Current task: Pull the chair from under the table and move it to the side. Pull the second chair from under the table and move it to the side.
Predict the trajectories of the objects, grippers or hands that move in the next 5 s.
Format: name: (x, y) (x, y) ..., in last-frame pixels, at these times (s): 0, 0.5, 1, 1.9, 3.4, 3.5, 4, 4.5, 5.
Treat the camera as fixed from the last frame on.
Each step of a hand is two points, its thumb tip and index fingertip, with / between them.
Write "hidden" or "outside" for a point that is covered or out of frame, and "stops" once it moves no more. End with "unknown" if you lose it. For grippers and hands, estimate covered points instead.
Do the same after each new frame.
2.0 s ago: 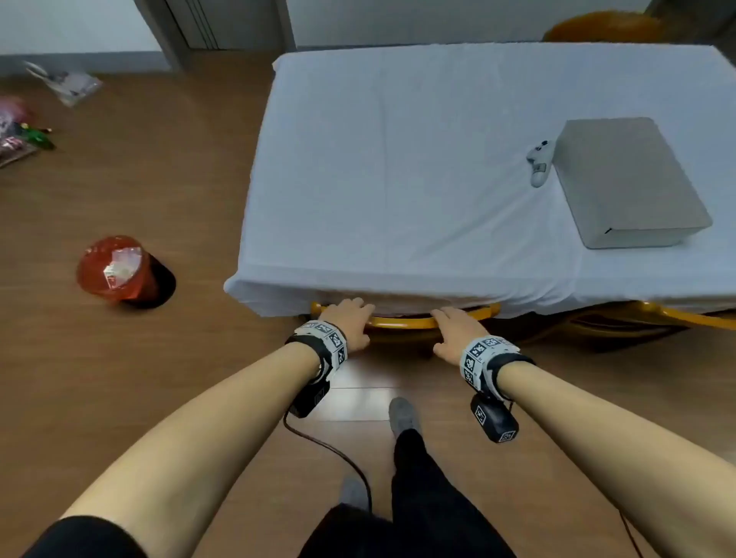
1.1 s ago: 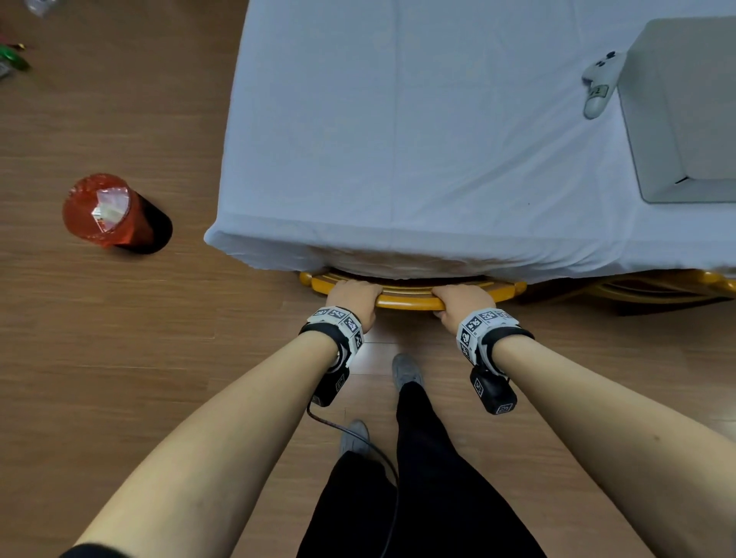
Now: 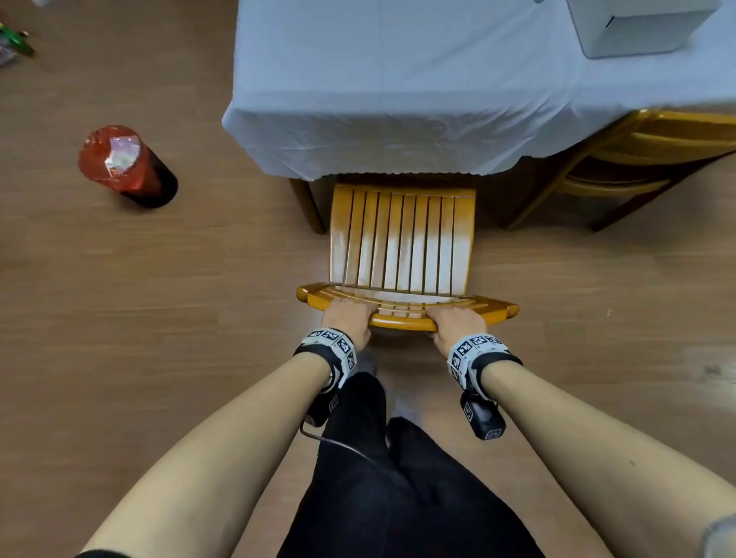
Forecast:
yellow wooden slatted chair: (403, 262) (398, 366) (396, 523) outside (321, 456) stops
yellow wooden slatted chair: (633, 163) (633, 163) (633, 163) (633, 163) (633, 163) (633, 163) (633, 163) (645, 173) (659, 176)
left hand: (367, 323)/(374, 315) (365, 467)/(375, 445) outside outside outside outside outside (728, 140)/(712, 114) (731, 143)/(710, 138)
right hand: (435, 329)/(430, 324) (443, 469)/(437, 452) outside outside outside outside outside outside outside

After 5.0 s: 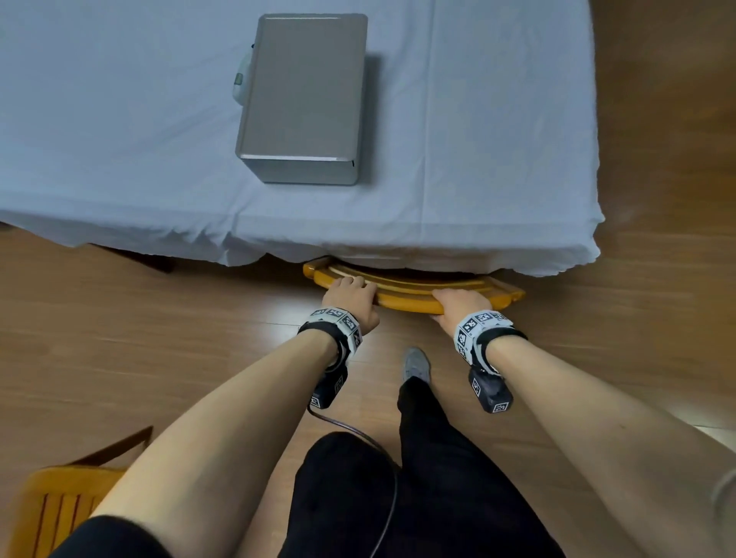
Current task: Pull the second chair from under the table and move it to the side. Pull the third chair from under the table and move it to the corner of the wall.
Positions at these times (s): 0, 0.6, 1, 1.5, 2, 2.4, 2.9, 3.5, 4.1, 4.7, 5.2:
yellow wooden slatted chair: (412, 291) (403, 348) (385, 394) (375, 495) outside outside outside (319, 408) stops
left hand: (371, 307)/(370, 292) (326, 486)/(334, 452) outside outside outside outside outside outside outside outside outside
right hand: (431, 312)/(439, 308) (416, 486)/(406, 447) outside outside outside outside outside outside outside outside outside

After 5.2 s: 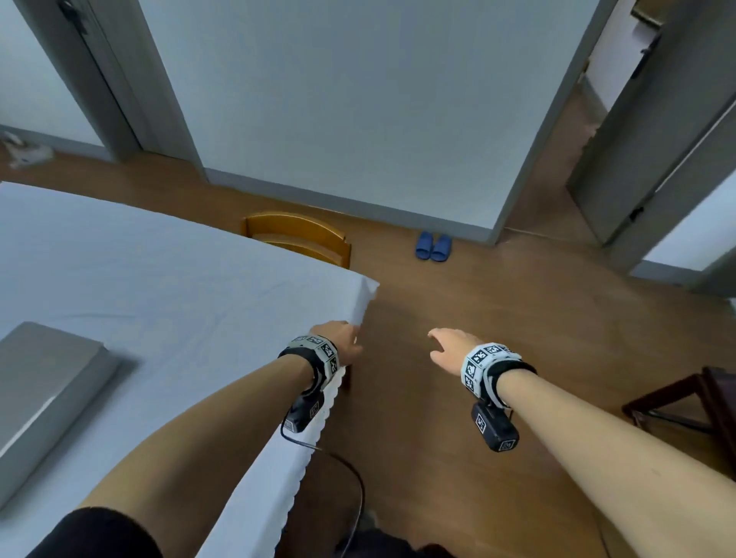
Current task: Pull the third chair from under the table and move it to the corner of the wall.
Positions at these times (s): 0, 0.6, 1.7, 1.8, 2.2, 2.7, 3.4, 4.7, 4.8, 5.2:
yellow wooden slatted chair: (299, 238) (299, 238) (299, 233) (298, 237) (294, 242) (304, 236) (324, 217) (341, 182) stops
left hand: (358, 345)/(356, 335) (358, 233)/(351, 236) (288, 222)/(285, 233) (295, 224)/(292, 235) (322, 219)/(312, 233) (330, 216)/(320, 226) (361, 189)/(350, 199) (368, 150)/(359, 161) (367, 151)/(358, 163) (366, 156)/(358, 168)
right hand: (433, 350)/(430, 334) (411, 228)/(406, 227) (285, 208)/(270, 219) (286, 214)/(277, 228) (296, 218)/(292, 227) (300, 210)/(300, 213) (333, 186)/(331, 197) (338, 153)/(340, 161) stops

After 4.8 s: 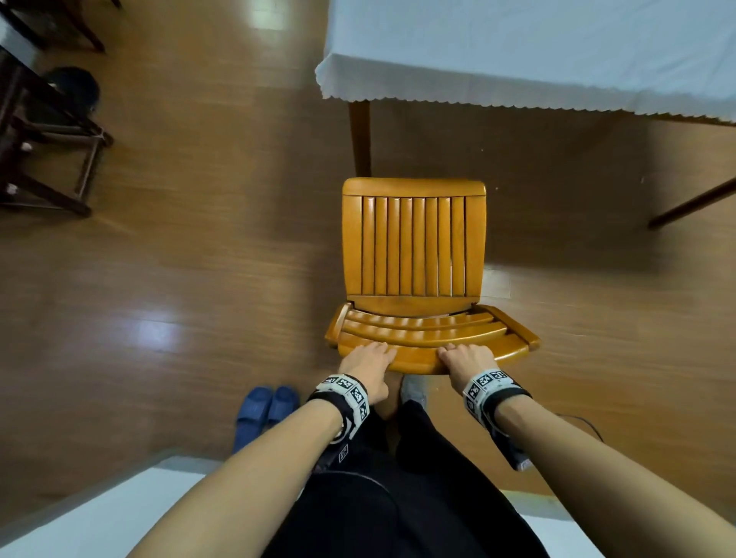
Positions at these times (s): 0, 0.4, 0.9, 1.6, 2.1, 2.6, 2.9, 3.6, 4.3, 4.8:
yellow wooden slatted chair: (417, 280) (416, 259) (430, 256) (515, 316) (593, 403) outside outside outside outside (613, 348)
left hand: (383, 381)/(397, 342) (380, 354)/(393, 323) (393, 345)/(393, 326) (442, 380)/(429, 357) (523, 436)/(498, 418) (646, 463)/(625, 456) (683, 444)/(672, 443) outside/(727, 375) (641, 313)/(636, 316) (540, 320)/(536, 321)
right hand: (454, 362)/(443, 351) (453, 339)/(445, 335) (459, 345)/(443, 328) (508, 363)/(484, 355) (572, 390)/(546, 393) (640, 387)/(611, 402) (664, 377)/(637, 398) (678, 315)/(667, 339) (572, 274)/(576, 307) (463, 310)/(477, 334)

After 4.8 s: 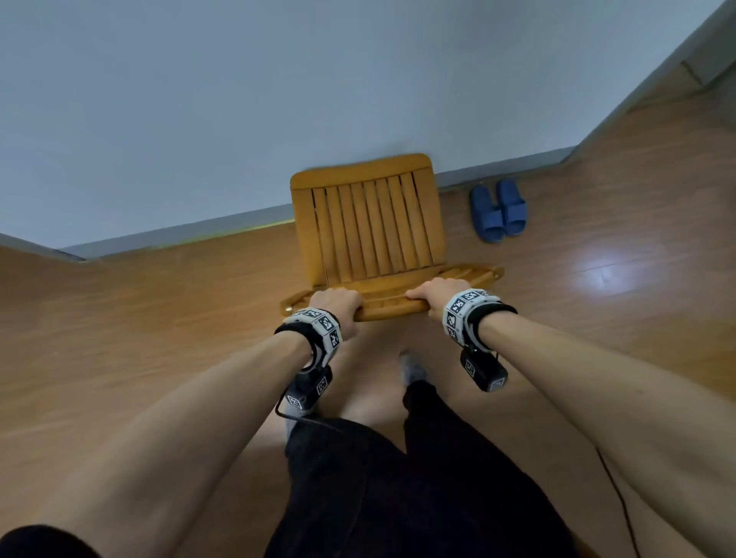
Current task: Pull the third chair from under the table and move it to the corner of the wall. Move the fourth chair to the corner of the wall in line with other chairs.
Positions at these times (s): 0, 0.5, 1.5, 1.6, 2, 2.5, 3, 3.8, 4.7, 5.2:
yellow wooden slatted chair: (374, 242) (374, 235) (350, 206) stops
left hand: (353, 322)/(356, 321) (350, 312)/(358, 303) outside outside outside outside outside unknown
right hand: (431, 308)/(404, 293) (429, 295)/(405, 287) outside outside outside outside outside unknown

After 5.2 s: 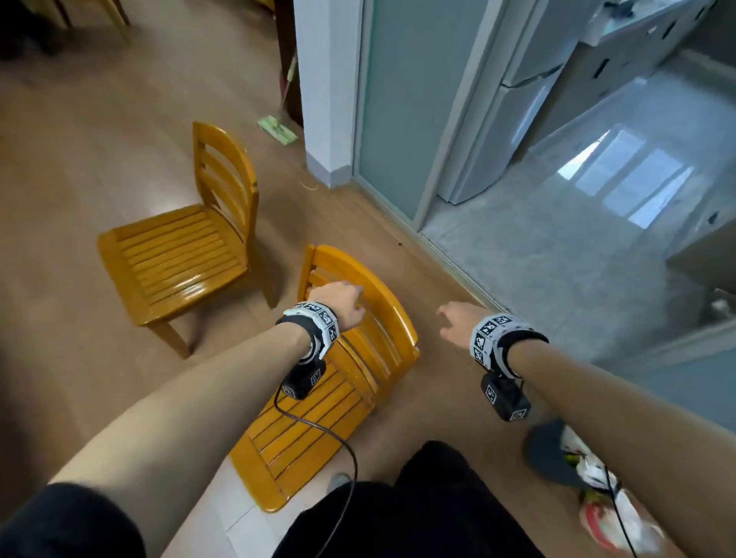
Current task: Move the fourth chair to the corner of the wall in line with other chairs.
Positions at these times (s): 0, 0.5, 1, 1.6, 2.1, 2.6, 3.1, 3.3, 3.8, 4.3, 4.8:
yellow wooden slatted chair: (333, 380) (333, 380) (333, 380) (305, 383) (304, 381) (287, 393) (250, 417) (237, 431) (223, 477) (222, 525) (225, 521)
left hand: (364, 307)/(360, 291) (306, 290)/(289, 287) (330, 312)/(309, 320) (391, 305)/(373, 321) (400, 314)/(392, 320) (358, 339)/(356, 345) (251, 406)/(243, 412) (220, 423)/(212, 437) (218, 446)/(224, 469) outside (230, 519)/(230, 538)
right hand: (443, 328)/(438, 311) (354, 249)/(340, 248) (349, 262)/(336, 272) (354, 268)/(349, 271) (358, 268)/(355, 282) (316, 279)/(320, 290) (200, 325)/(203, 327) (159, 346)/(166, 352) (119, 421)/(118, 423) (94, 532)/(93, 538) (117, 487)/(118, 491)

